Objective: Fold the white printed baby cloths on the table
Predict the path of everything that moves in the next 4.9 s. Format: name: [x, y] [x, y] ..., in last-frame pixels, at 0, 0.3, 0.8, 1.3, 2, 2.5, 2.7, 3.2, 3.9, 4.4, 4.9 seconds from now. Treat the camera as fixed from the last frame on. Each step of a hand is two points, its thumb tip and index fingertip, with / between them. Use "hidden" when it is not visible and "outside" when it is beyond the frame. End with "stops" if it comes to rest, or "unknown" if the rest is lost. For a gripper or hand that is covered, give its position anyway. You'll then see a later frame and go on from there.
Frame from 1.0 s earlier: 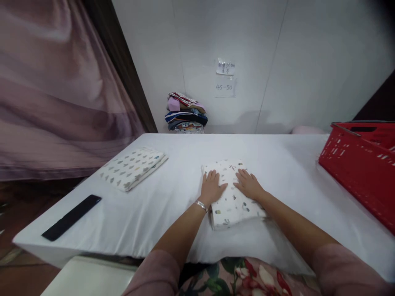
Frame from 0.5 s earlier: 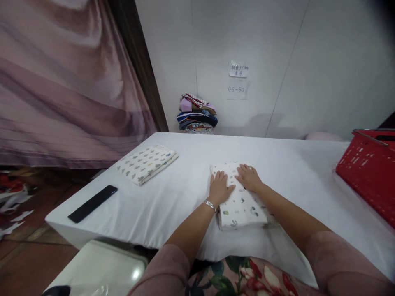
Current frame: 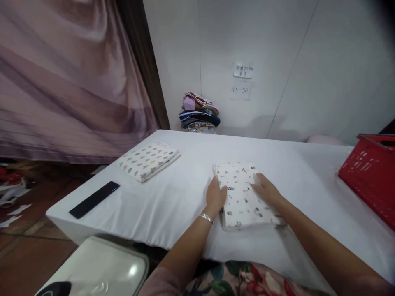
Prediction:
white baby cloth with small animal prints: [242, 192] [246, 195] [242, 181] [243, 180] [242, 180] [242, 182] [242, 182] [241, 182] [243, 182] [243, 184] [247, 186]
left hand: [225, 187]/[219, 178] [226, 192]/[220, 181] [225, 176]/[220, 169] unknown
right hand: [254, 184]/[256, 175] [258, 189]/[263, 181] [255, 176]/[264, 172] [268, 202]/[273, 195] [267, 205]/[270, 193] [266, 205]/[270, 197] [267, 205]/[269, 198] [268, 206]/[269, 200] [266, 204]/[268, 198] [267, 205]/[269, 193] [280, 213]/[276, 196]

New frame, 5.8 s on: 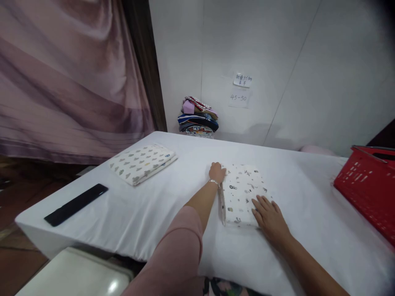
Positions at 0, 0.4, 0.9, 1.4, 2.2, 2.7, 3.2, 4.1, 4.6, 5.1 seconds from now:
white baby cloth with small animal prints: [244, 193] [244, 192] [245, 193] [248, 194] [249, 196] [249, 196] [249, 197] [248, 198] [248, 198] [231, 212]
left hand: [224, 169]/[221, 168] [221, 165]/[220, 167] [221, 168]/[221, 170] [221, 190]/[222, 190] [222, 220]/[223, 220] [232, 222]/[226, 221] [231, 214]/[227, 214] [224, 219]/[222, 208] [226, 211]/[220, 199] [193, 218]/[192, 205]
right hand: [254, 211]/[252, 201] [254, 211]/[251, 201] [245, 207]/[241, 196] [231, 216]/[228, 204] [235, 223]/[230, 211] [242, 216]/[234, 205] [243, 214]/[238, 203] [237, 222]/[231, 211] [235, 225]/[227, 212] [247, 223]/[241, 212]

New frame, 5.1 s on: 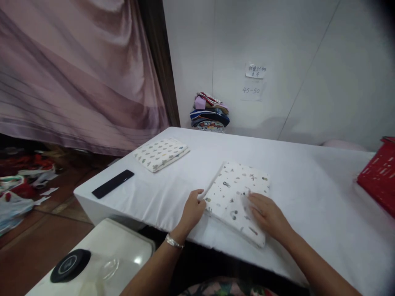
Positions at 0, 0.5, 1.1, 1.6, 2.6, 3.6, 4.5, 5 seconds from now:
white baby cloth with small animal prints: [238, 198] [240, 200] [241, 201] [240, 201] [247, 195] stops
left hand: [203, 201]/[203, 191] [226, 164]/[225, 163] [228, 164]/[228, 162] [227, 161]/[228, 161] [228, 162]/[226, 162] [226, 162]/[226, 164] [227, 174]/[224, 174] [224, 174]/[225, 176]
right hand: [253, 208]/[247, 199] [262, 186]/[271, 179] [261, 184]/[269, 178] [262, 183]/[270, 178] [262, 170]/[267, 164] [227, 176]/[224, 169] [230, 175]/[226, 164] [231, 169]/[225, 164]

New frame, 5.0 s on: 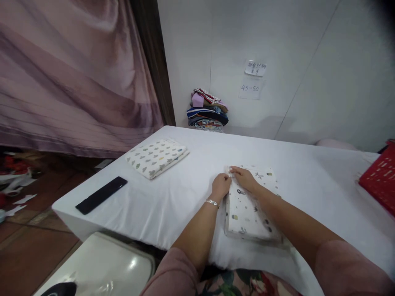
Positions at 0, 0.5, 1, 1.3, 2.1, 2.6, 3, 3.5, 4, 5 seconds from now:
white baby cloth with small animal prints: [253, 201] [255, 202] [254, 202] [253, 202] [253, 202] [252, 201] [251, 201] [251, 202] [254, 202] [262, 193]
right hand: [236, 173]/[230, 167] [233, 167]/[228, 162] [230, 166]/[225, 162] [230, 165]/[226, 161] [230, 165]/[226, 164] [228, 170]/[225, 165] [231, 174]/[227, 169] [241, 175]/[243, 167] [248, 175]/[249, 167] [269, 173]/[271, 163]

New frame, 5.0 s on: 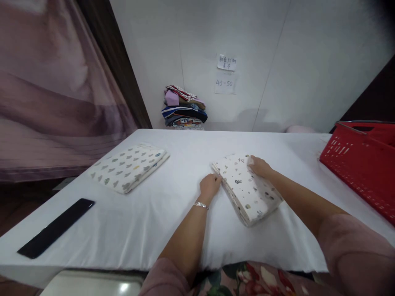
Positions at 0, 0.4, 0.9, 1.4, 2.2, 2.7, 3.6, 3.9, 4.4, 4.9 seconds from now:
white baby cloth with small animal prints: [246, 185] [248, 184] [252, 183] [251, 183] [251, 182] [251, 181] [260, 191] [260, 189] [256, 187] [257, 188]
left hand: [220, 177]/[218, 183] [215, 176]/[216, 178] [218, 163]/[215, 162] [216, 162]/[215, 162] [215, 164]/[213, 165] [213, 164]/[213, 160] [216, 183]/[224, 176] [217, 191]/[229, 189] [217, 193]/[227, 189] [224, 200]/[231, 199]
right hand: [250, 164]/[251, 155] [227, 195]/[224, 181] [236, 218]/[231, 196] [239, 220]/[230, 203] [239, 219]/[231, 205] [248, 221]/[232, 205] [276, 228]/[261, 211] [255, 212]/[249, 205] [258, 217]/[248, 206] [293, 224]/[278, 212]

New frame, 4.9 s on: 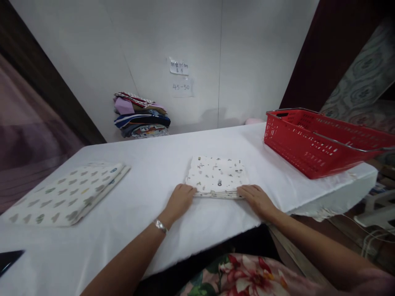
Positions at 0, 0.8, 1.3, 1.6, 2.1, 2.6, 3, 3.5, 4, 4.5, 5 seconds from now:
white baby cloth with small animal prints: [217, 177] [218, 183] [222, 182] [207, 178] [204, 178] stops
left hand: [191, 197]/[199, 194] [209, 185]/[206, 178] [195, 172]/[188, 169] [181, 169]/[171, 166] [189, 173]/[181, 167] [189, 173]/[181, 167] [191, 174]/[184, 166] [194, 208]/[191, 191] [185, 206]/[194, 196] [217, 195]/[219, 180] [215, 188]/[218, 176]
right hand: [247, 198]/[236, 192] [229, 175]/[227, 170] [233, 166]/[237, 159] [220, 162]/[221, 156] [210, 165]/[211, 159] [203, 174]/[203, 167] [224, 186]/[220, 179] [237, 190]/[229, 183] [237, 185]/[226, 183] [237, 181]/[225, 178] [240, 181]/[227, 178]

